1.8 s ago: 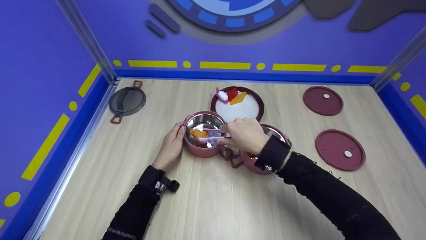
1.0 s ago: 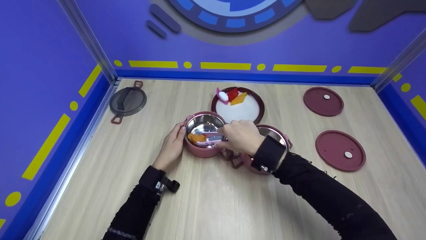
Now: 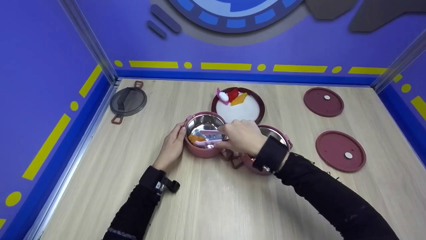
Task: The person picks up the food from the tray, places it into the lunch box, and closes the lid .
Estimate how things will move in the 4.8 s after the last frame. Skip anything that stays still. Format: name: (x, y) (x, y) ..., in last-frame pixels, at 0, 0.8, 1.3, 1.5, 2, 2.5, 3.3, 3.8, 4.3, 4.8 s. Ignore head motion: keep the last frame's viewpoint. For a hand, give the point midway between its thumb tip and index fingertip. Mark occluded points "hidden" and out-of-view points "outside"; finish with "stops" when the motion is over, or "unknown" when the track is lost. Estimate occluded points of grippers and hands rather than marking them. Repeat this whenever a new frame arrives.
pink tongs: (211, 138) (225, 114) (245, 100) (248, 100) (252, 96) (248, 94) (246, 96) (246, 100) (247, 95) (252, 100)
right hand: (221, 144) (232, 119) (252, 110) (255, 109) (258, 104) (255, 102) (253, 102) (254, 107) (254, 101) (259, 108)

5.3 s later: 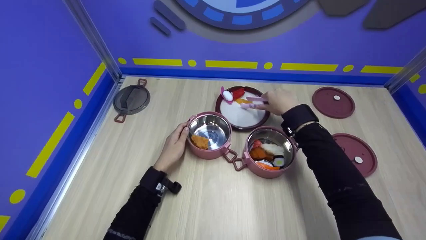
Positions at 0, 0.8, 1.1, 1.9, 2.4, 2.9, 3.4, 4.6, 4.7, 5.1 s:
pink tongs: (256, 103) (260, 102) (261, 100) (263, 98) (262, 97) (252, 100) (235, 113) (217, 131) stops
yellow toy food slice: (244, 101) (246, 102) (246, 99) (246, 95) (244, 94) (235, 97) (217, 110) (206, 132) stops
right hand: (263, 110) (267, 109) (267, 107) (269, 103) (268, 102) (260, 105) (243, 117) (227, 136) stops

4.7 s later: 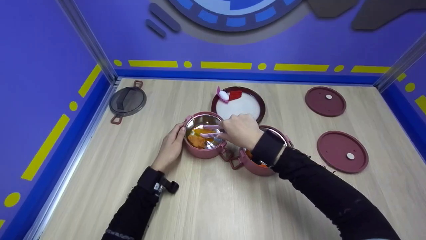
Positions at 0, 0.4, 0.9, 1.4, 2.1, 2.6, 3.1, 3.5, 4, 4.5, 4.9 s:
pink tongs: (213, 131) (213, 133) (213, 132) (217, 123) (231, 98) (233, 97) (232, 96) (231, 97) (230, 98) (232, 101) (229, 102)
right hand: (223, 136) (224, 137) (225, 138) (226, 127) (240, 106) (241, 105) (241, 105) (240, 104) (240, 107) stops

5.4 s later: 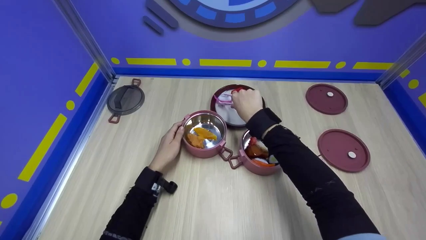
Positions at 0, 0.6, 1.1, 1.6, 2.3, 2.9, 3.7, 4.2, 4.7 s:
pink tongs: (226, 100) (232, 103) (236, 98) (231, 103) (232, 104) (232, 101) (235, 99) (239, 98) (236, 101)
right hand: (237, 105) (241, 110) (244, 106) (239, 110) (241, 110) (242, 108) (245, 108) (247, 105) (243, 106)

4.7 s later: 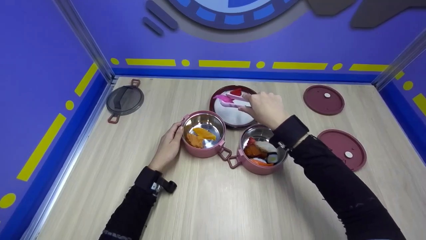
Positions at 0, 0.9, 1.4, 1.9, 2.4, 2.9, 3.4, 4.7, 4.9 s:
pink tongs: (235, 101) (217, 124) (215, 126) (216, 127) (216, 127) (216, 127) (215, 127) (244, 93) (243, 93)
pink and white sushi: (224, 99) (207, 123) (207, 126) stops
right hand: (242, 106) (228, 129) (227, 131) (228, 132) (227, 132) (227, 132) (227, 132) (251, 99) (251, 100)

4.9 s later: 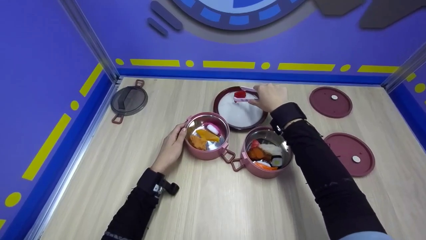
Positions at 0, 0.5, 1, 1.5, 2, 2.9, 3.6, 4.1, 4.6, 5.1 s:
pink tongs: (248, 95) (249, 95) (250, 98) (247, 97) (247, 98) (242, 97) (229, 124) (224, 134) (224, 133) (221, 137)
red sushi piece: (240, 95) (239, 95) (239, 95) (239, 95) (238, 95) (229, 94) (213, 123) (211, 134) stops
right hand: (255, 102) (257, 102) (259, 105) (255, 105) (254, 105) (248, 105) (236, 128) (235, 142) (235, 141) (233, 144)

